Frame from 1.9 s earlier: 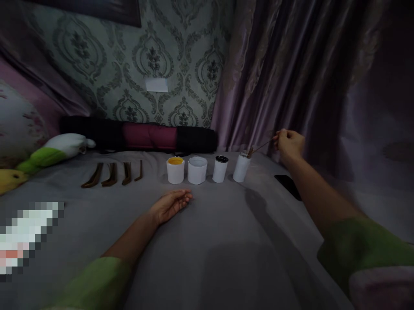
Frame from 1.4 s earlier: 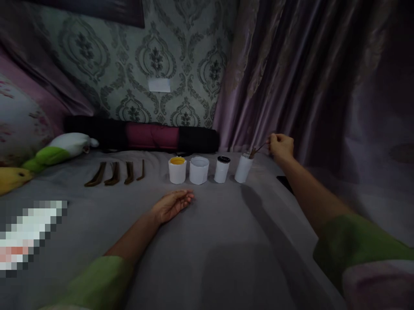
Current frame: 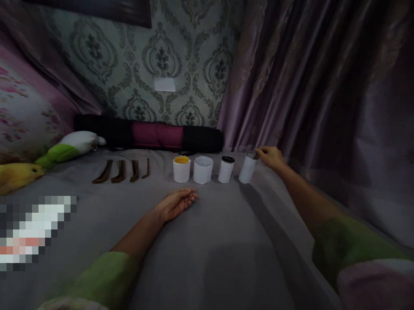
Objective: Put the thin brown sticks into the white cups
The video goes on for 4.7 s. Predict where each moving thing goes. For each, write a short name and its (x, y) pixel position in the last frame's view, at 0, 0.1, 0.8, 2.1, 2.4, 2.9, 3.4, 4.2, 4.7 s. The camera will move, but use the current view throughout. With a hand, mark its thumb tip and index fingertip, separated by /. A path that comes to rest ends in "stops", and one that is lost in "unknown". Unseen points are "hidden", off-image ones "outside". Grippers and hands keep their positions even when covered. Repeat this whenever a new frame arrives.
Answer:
left hand: (192, 192)/(196, 190) (192, 191)/(196, 190) (191, 191)/(195, 191) (191, 191)/(195, 190) (191, 191)/(194, 190) (191, 191)/(194, 190) (190, 191)/(193, 190) (192, 190)/(193, 189) (187, 186)/(187, 184)

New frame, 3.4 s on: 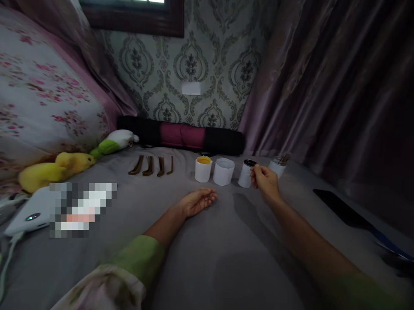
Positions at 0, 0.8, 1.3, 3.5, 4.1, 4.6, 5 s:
left hand: (212, 191)/(215, 191) (213, 191)/(215, 190) (209, 186)/(209, 185) (171, 170)/(171, 170) stops
right hand: (255, 164)/(251, 170) (231, 184)/(228, 191) stops

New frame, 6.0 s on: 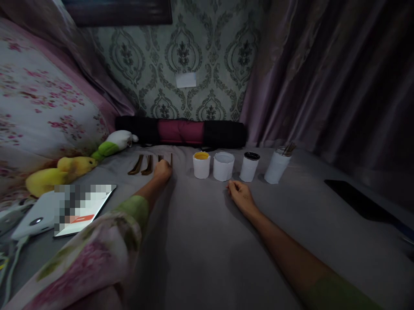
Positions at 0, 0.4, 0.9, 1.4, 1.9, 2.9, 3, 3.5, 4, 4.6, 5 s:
thin golden-brown stick: hidden hidden hidden (174, 161) (177, 163) (185, 169) (186, 170) (188, 173) (189, 165) (207, 160) (218, 165)
left hand: (170, 169)/(171, 168) (171, 168)/(171, 169) (172, 167)/(171, 167) (175, 159)/(174, 160) (179, 164)/(179, 163) (191, 175)/(192, 171) (193, 176)/(193, 173) (198, 180)/(199, 178) (202, 180)/(203, 177) (206, 187)/(210, 183) (207, 191)/(214, 188)

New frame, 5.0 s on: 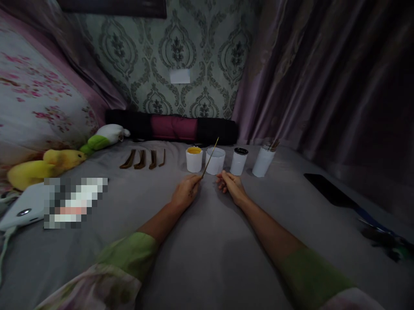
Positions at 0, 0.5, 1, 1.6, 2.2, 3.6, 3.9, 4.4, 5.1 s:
thin golden-brown stick: (210, 158) (222, 177) (223, 176) (223, 175) (223, 176) (226, 171) stops
left hand: (200, 182)/(205, 180) (200, 186)/(207, 183) (202, 187)/(207, 185) (201, 187)/(207, 184) (201, 181)/(204, 180) (207, 177)/(209, 180) stops
right hand: (222, 171)/(217, 177) (222, 172)/(217, 175) (222, 172)/(218, 176) (221, 172)/(219, 176) (223, 172)/(220, 175) (226, 167)/(222, 173) (225, 167)/(221, 172) (224, 167)/(221, 173) (232, 166)/(227, 170)

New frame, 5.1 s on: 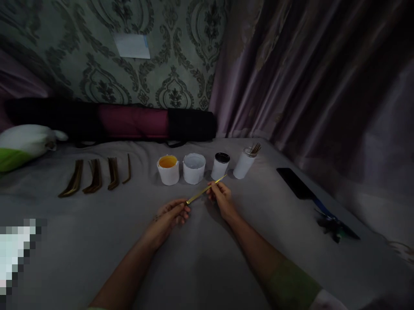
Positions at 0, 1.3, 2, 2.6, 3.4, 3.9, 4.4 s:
thin golden-brown stick: (206, 190) (209, 191) (210, 193) (238, 178) (276, 146) (295, 140) (288, 141)
left hand: (187, 205)/(189, 201) (188, 206)/(190, 202) (185, 205)/(189, 202) (174, 204)/(178, 198) stops
right hand: (213, 182)/(208, 185) (230, 177)/(224, 179) (235, 177)/(228, 180) (269, 162)/(260, 165) (323, 130)/(312, 136) (330, 129)/(319, 132) (325, 123)/(312, 130)

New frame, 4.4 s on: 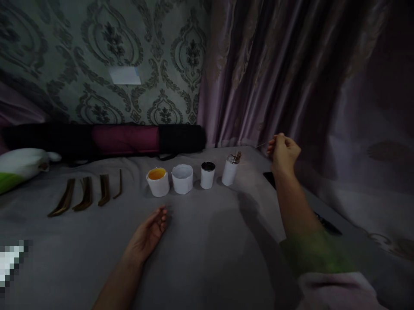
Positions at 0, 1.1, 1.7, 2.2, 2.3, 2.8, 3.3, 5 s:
thin golden-brown stick: (258, 147) (241, 155) (237, 158) (234, 159) (234, 159) (235, 159) (234, 159) hidden
right hand: (282, 131)/(275, 137) (250, 141)/(247, 145) (242, 147)/(239, 151) (238, 153)/(236, 155) (238, 153)/(236, 155) (239, 154)/(236, 155) (239, 153)/(236, 155) (246, 148)/(238, 154)

